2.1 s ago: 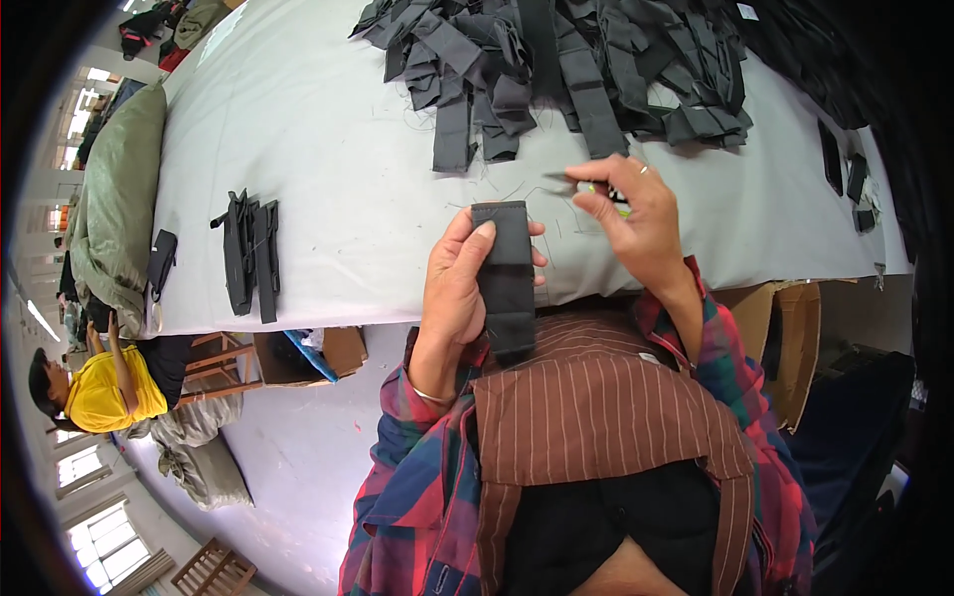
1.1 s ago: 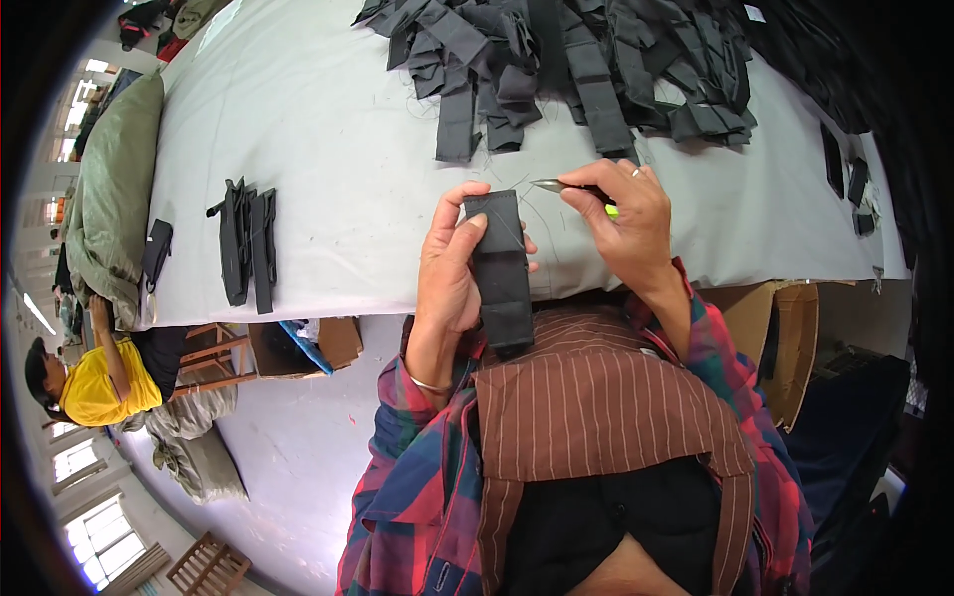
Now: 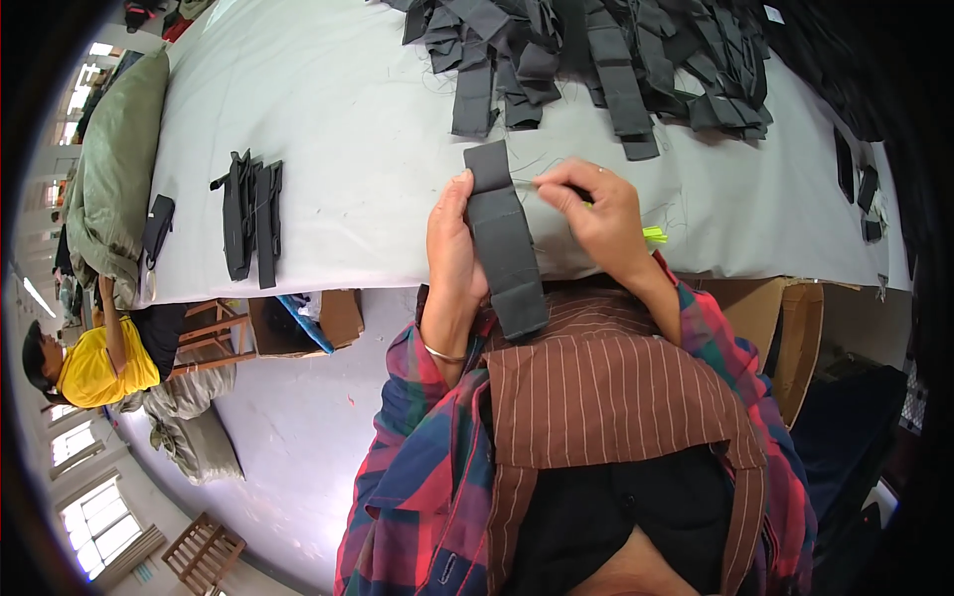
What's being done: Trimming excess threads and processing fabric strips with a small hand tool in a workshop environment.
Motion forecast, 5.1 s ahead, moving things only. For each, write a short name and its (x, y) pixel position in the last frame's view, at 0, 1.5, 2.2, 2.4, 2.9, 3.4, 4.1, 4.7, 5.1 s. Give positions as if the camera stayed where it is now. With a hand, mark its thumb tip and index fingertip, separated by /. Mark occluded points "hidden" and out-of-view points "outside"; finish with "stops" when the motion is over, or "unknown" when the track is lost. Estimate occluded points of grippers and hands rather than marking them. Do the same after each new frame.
dark gray sewn fabric strip: (504, 243) (502, 251) (508, 216) (531, 116) (494, 183) (485, 223) (501, 194) (506, 195) (510, 178)
black thread snips with neon cord: (555, 186) (535, 290) (582, 202) (583, 229) (551, 273) (559, 243) (566, 229) (578, 211) (585, 203)
left hand: (459, 174)/(486, 171) (512, 241)/(481, 200) (524, 250)/(484, 205) (513, 208)/(442, 165) (464, 184)/(484, 161) (476, 186)/(450, 162) (480, 183)/(478, 188) (488, 188)/(486, 181) (488, 191)/(497, 166)
right hand: (541, 197)/(540, 182) (548, 267)/(522, 266) (541, 230)/(535, 205) (562, 202)/(561, 180) (567, 254)/(543, 251) (576, 244)/(557, 233) (579, 230)/(566, 215) (572, 215)/(568, 201) (576, 213)/(569, 198)

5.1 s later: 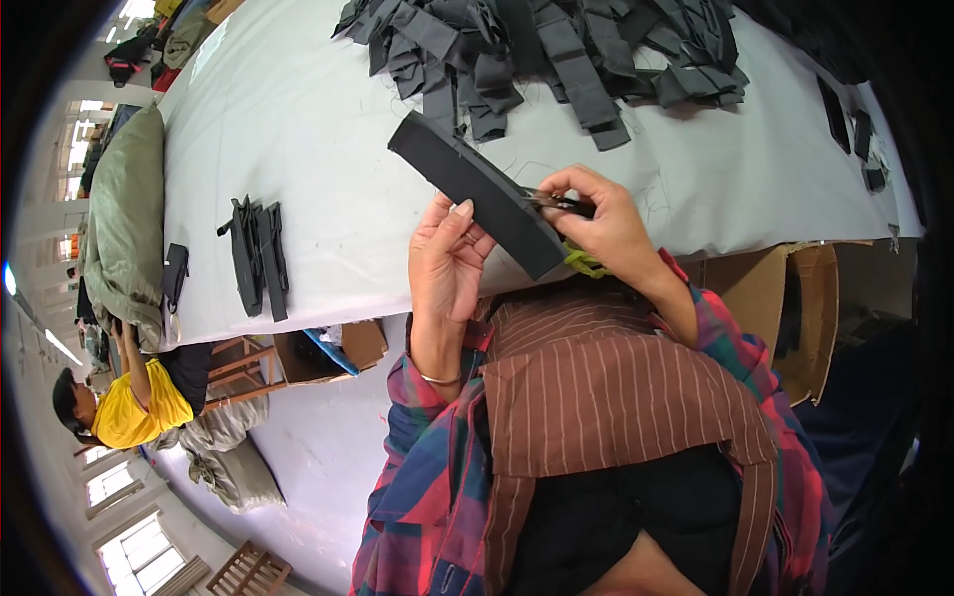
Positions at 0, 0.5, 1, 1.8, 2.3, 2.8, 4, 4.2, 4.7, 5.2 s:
dark gray sewn fabric strip: (480, 191) (483, 196) (457, 211) (456, 204) (453, 205) (455, 209) (443, 206) (448, 197) (483, 219) (515, 241)
black thread snips with neon cord: (560, 203) (556, 210) (567, 209) (562, 206) (551, 199) (514, 195) (512, 191) (508, 201) (551, 186) (517, 156)
left hand: (460, 207)/(468, 181) (460, 206)/(463, 186) (461, 209)/(455, 190) (490, 224)/(463, 192) (487, 229)/(462, 194) (491, 238)/(456, 201) (485, 226)/(459, 192) (481, 216)/(466, 184) (477, 214)/(473, 197) (514, 236)/(481, 175)
right hand: (553, 213)/(544, 200) (554, 219)/(546, 199) (559, 220)/(558, 197) (548, 209)/(555, 201) (549, 206)/(547, 194) (513, 204)/(513, 192) (527, 193)/(521, 188) (527, 200)/(525, 194) (553, 196)/(543, 169) (519, 164)/(513, 145)

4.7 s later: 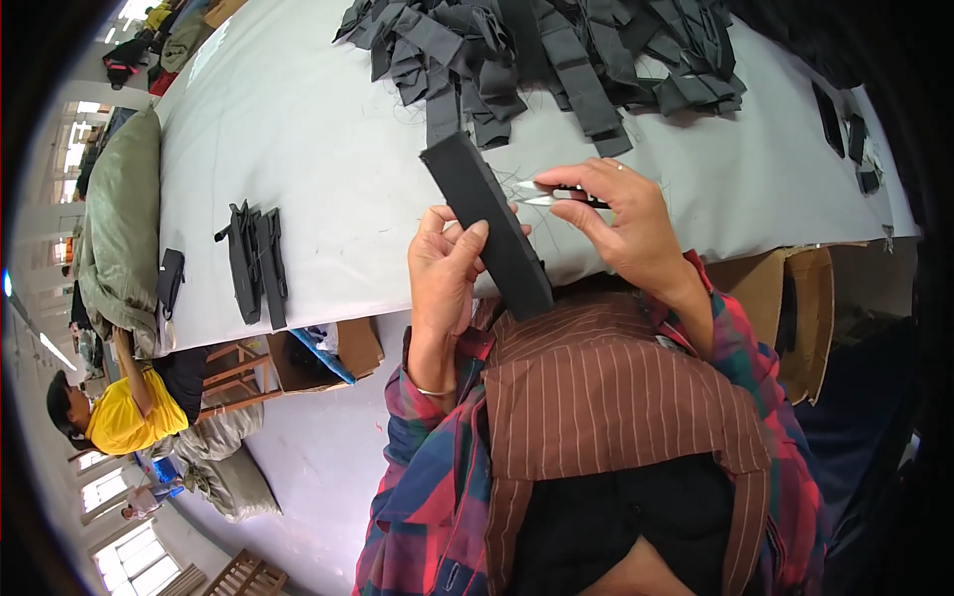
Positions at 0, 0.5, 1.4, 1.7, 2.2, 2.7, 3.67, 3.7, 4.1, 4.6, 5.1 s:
dark gray sewn fabric strip: (489, 226) (521, 249) (517, 276) (512, 274) (505, 259) (510, 260) (498, 265) (498, 264) (498, 265) (519, 241) (517, 222)
black thread snips with neon cord: (559, 194) (524, 164) (555, 181) (561, 168) (547, 277) (526, 229) (551, 220) (551, 219) (547, 224) (559, 164) (550, 147)
left hand: (483, 222)/(479, 205) (520, 244)/(487, 182) (511, 282)/(514, 206) (512, 265)/(514, 202) (499, 235)/(481, 193) (507, 248)/(482, 190) (471, 260)/(490, 218) (474, 261)/(490, 217) (478, 263)/(490, 205) (504, 287)/(527, 271) (508, 223)/(505, 196)
right hand: (561, 204)/(551, 177) (527, 172)/(521, 153) (563, 180)/(556, 170) (549, 182)/(551, 167) (539, 273)/(519, 258) (526, 231)/(520, 215) (544, 219)/(545, 213) (544, 221)/(544, 215) (542, 226)/(542, 220) (519, 174)/(532, 164) (511, 162)/(516, 147)

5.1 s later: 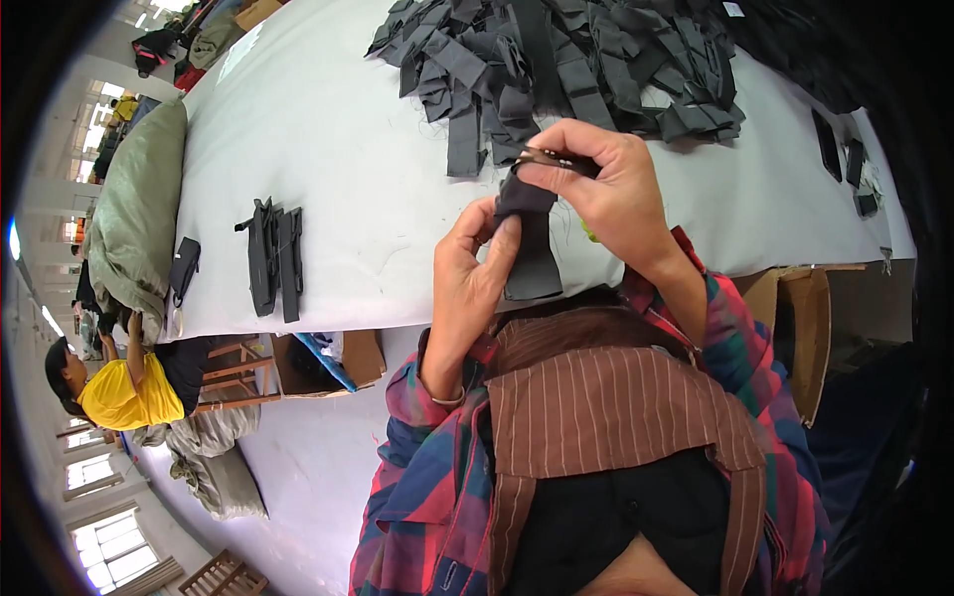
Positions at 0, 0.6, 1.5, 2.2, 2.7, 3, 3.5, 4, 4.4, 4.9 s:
dark gray sewn fabric strip: (528, 226) (512, 237) (514, 263) (504, 267) (502, 267) (506, 265) (458, 209) (466, 210) (481, 212) (480, 212)
black thread snips with neon cord: (560, 159) (546, 219) (539, 217) (562, 208) (559, 224) (556, 220) (571, 229) (547, 240) (541, 243) (536, 241)
left hand: (520, 229)/(518, 205) (470, 220)/(486, 210) (496, 238)/(504, 249) (481, 240)/(489, 253) (476, 239)/(485, 250) (482, 237)/(491, 251) (469, 248)/(432, 241) (488, 249)/(445, 253) (500, 249)/(456, 251) (487, 242)/(453, 251)
right hand: (526, 171)/(531, 159) (538, 224)/(522, 211) (553, 218)/(531, 203) (570, 212)/(554, 195) (571, 225)/(551, 210) (568, 221)/(548, 208) (560, 241)/(547, 219) (533, 247)/(519, 233) (529, 251)/(518, 235) (533, 246)/(524, 240)

